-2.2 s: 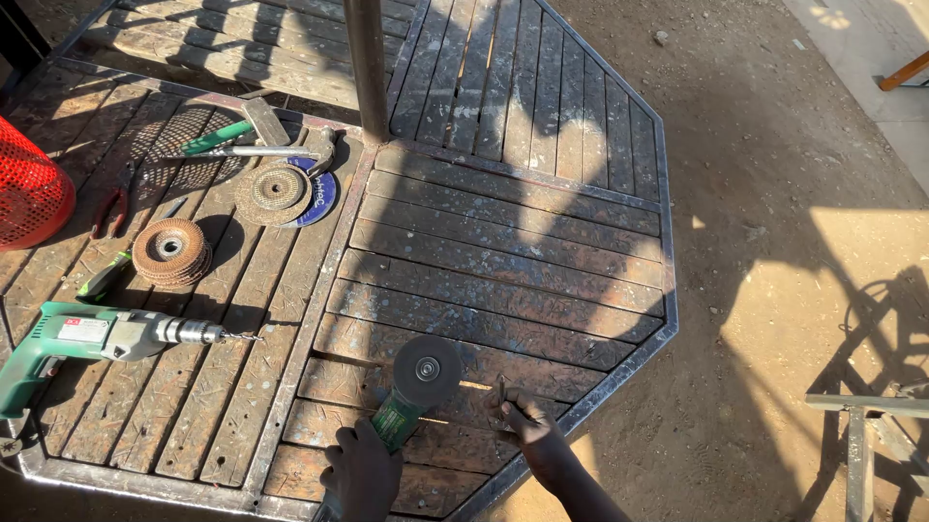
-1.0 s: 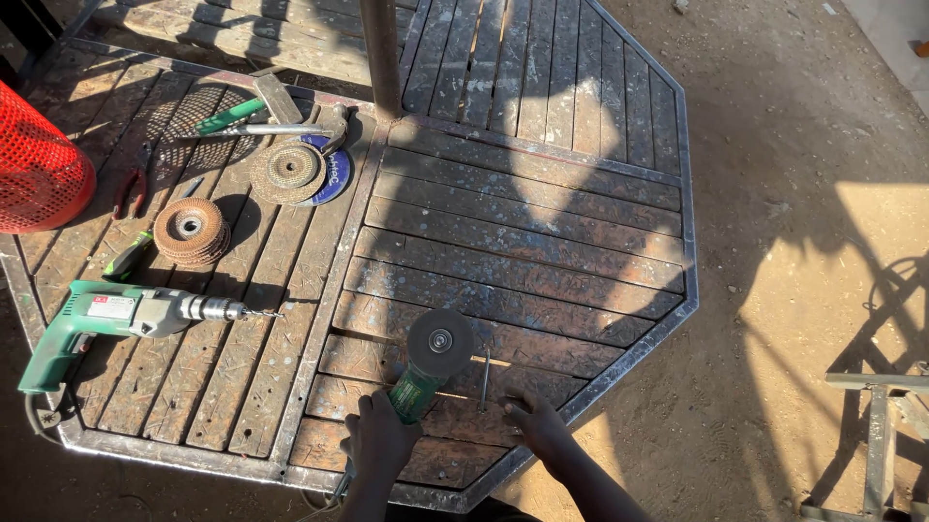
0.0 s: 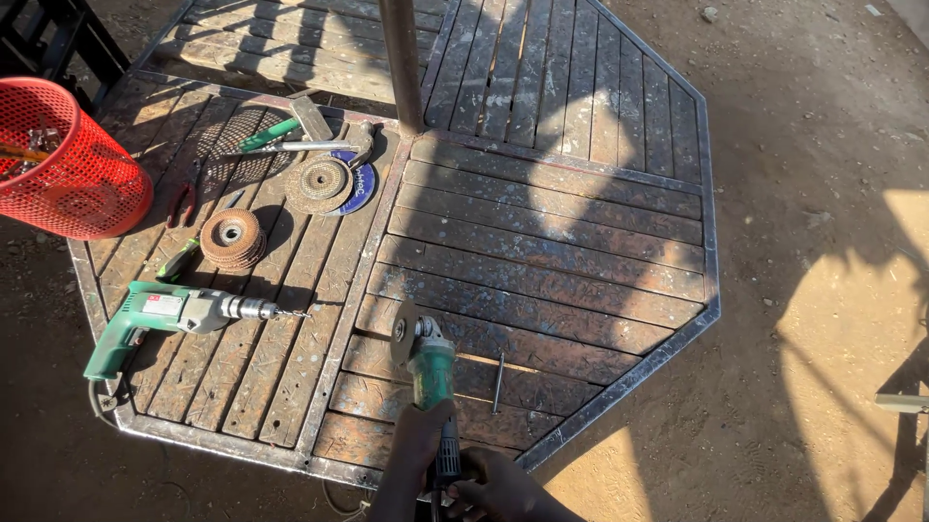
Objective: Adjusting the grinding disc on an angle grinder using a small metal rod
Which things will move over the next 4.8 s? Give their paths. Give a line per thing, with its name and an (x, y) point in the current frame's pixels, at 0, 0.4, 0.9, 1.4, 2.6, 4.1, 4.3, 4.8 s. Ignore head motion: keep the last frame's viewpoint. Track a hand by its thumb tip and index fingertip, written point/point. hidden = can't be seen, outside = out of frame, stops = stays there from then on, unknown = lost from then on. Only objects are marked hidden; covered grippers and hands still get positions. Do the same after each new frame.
green angle grinder: (434, 386) (448, 380) (444, 406) (389, 416) (399, 415) stops
smooth black cutting disc: (402, 332) (421, 320) (417, 349) (364, 359) (380, 355) (373, 362) stops
round metal lock nut: (398, 331) (419, 320) (416, 349) (363, 357) (379, 354) (370, 361) stops
left hand: (453, 409)/(448, 422) (470, 405)/(462, 414) (468, 428)/(454, 441) (415, 437)/(390, 448) (418, 437)/(397, 441) (416, 436)/(408, 442) stops
right hand: (451, 485)/(446, 475) (460, 479)/(458, 465) (455, 503)/(457, 484) (484, 461)/(482, 460) (497, 460)/(498, 461) (514, 455)/(512, 455) (516, 456)/(514, 459) (518, 459)/(517, 464)

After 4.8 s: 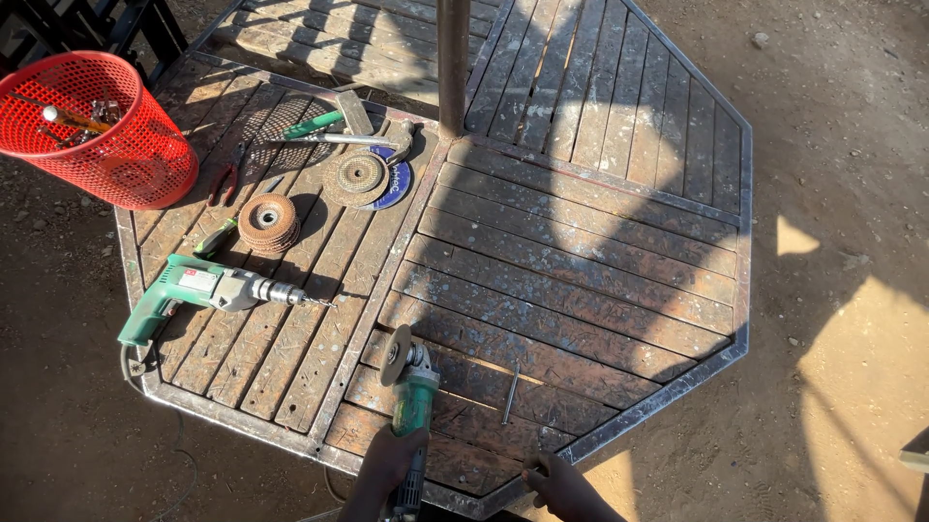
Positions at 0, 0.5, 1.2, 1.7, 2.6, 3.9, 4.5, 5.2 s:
green angle grinder: (412, 412) (414, 411) (439, 419) (462, 427) hidden (396, 351) (399, 372) (418, 420)
smooth black cutting disc: (395, 355) (400, 354) (431, 358) (457, 368) hidden (467, 288) (464, 297) (523, 374)
round metal lock nut: (392, 354) (397, 353) (430, 357) (456, 366) hidden (472, 287) (476, 313) hidden
left hand: (427, 435)/(419, 438) (427, 437)/(419, 438) (450, 447)/(440, 454) (473, 456)/(461, 457) unknown
right hand: (526, 472)/(524, 476) (528, 474)/(528, 480) (533, 480)/(533, 484) (543, 486)/(541, 491) (511, 484)/(510, 489) (366, 370)/(365, 369) (451, 294)/(501, 267) (457, 310)/(451, 333)

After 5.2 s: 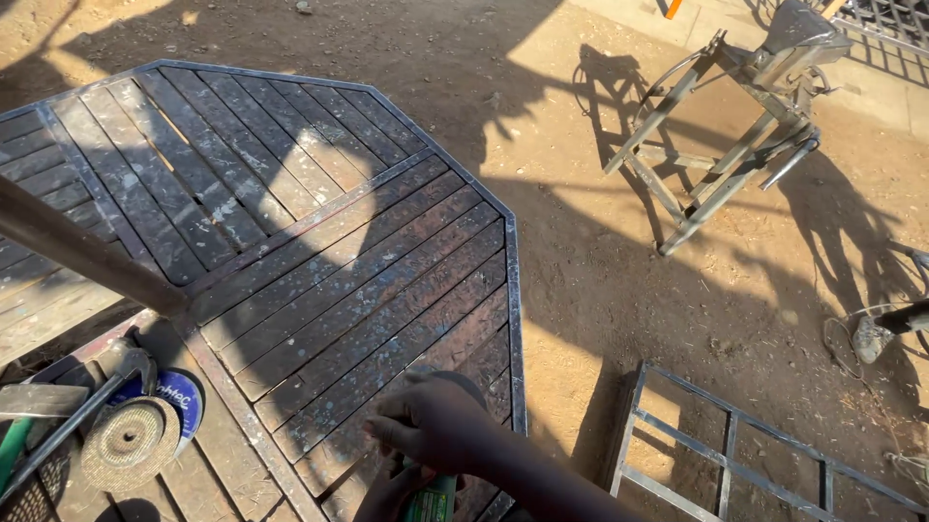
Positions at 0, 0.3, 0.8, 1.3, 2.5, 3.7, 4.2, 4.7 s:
green angle grinder: (433, 500) (433, 503) (421, 496) outside outside outside outside outside
smooth black cutting disc: (453, 394) (431, 405) (392, 423) (349, 477) (357, 443) (345, 455) (398, 494) outside
left hand: (435, 453)/(423, 406) (435, 470)/(424, 423) (414, 457)/(421, 421) (384, 494)/(389, 427) (369, 502)/(359, 443) (359, 504)/(355, 456) unknown
right hand: (372, 422)/(387, 436) (386, 410)/(382, 411) (372, 454)/(361, 400) (357, 508)/(336, 464) (379, 449)/(328, 455) (333, 479)/(338, 437) (463, 513)/(467, 497) outside

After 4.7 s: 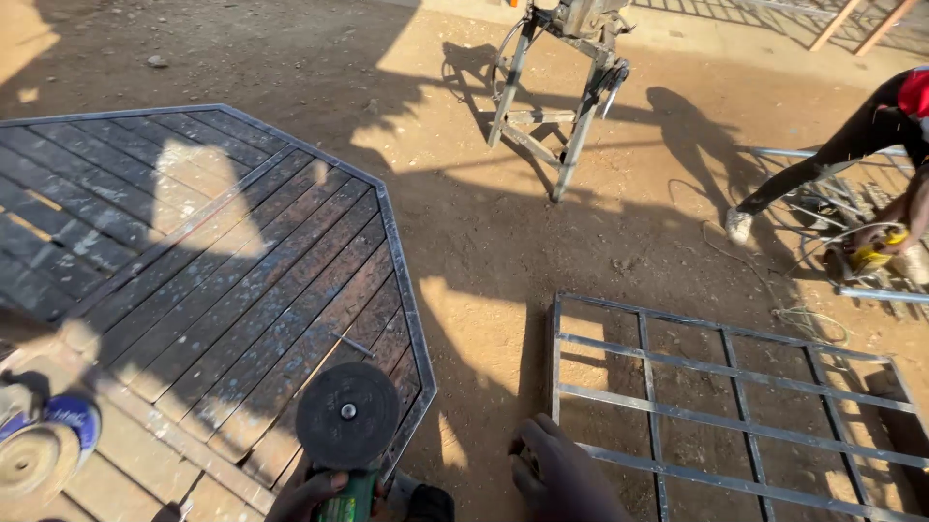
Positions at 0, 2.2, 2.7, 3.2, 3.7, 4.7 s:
green angle grinder: (347, 502) hidden hidden hidden outside outside
smooth black cutting disc: (348, 413) hidden hidden hidden outside outside
right hand: (513, 465)/(517, 453) outside/(32, 437) (31, 508)/outside outside outside outside

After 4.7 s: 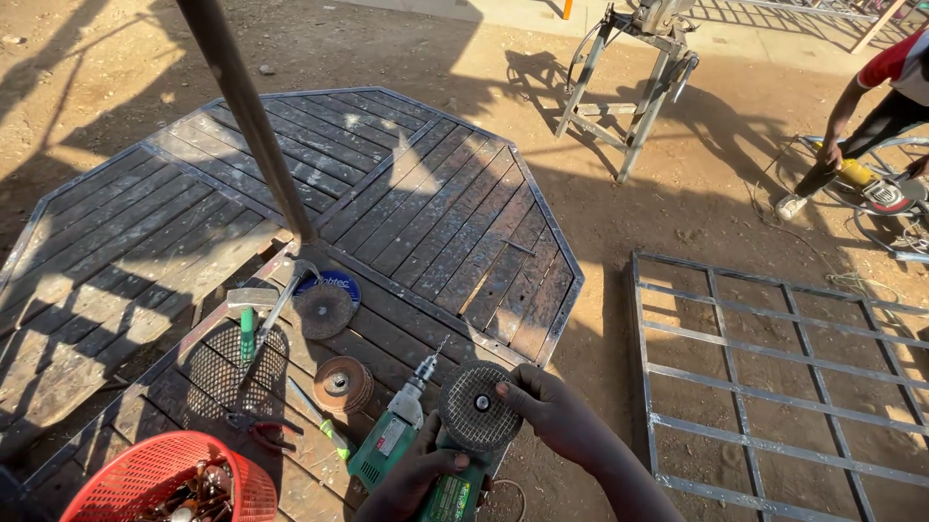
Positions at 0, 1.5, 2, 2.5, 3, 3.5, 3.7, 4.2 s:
green angle grinder: (456, 492) hidden hidden (420, 437) (440, 405) (451, 410) (451, 412) (438, 414)
mesh-patterned grinding disc: (482, 405) hidden hidden (398, 397) (421, 363) (441, 362) (443, 363) (432, 361)
round metal lock nut: hidden hidden (491, 363) (446, 302) (421, 332) (443, 341) (445, 343) (432, 341)
right hand: (498, 388)/(518, 406) (490, 365)/(478, 365) (506, 361)/(488, 351) (439, 312)/(437, 301) (433, 338)/(406, 324) (450, 355)/(440, 330) (431, 334)/(459, 330) (438, 345)/(432, 329)

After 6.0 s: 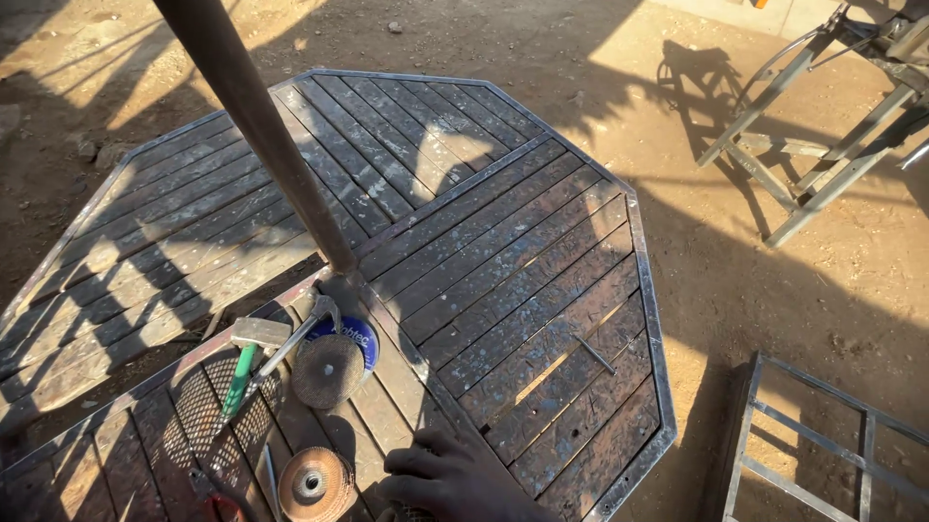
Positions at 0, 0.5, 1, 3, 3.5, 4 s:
green angle grinder: hidden hidden (398, 518) outside outside outside
small metal rod: (595, 355) (595, 355) (594, 350) hidden outside outside
mesh-patterned grinding disc: hidden hidden (382, 465) outside outside outside
round metal lock nut: hidden hidden (381, 462) outside outside outside
right hand: (390, 512)/(385, 486) (557, 375)/(572, 357) (596, 358)/(603, 362) outside outside outside

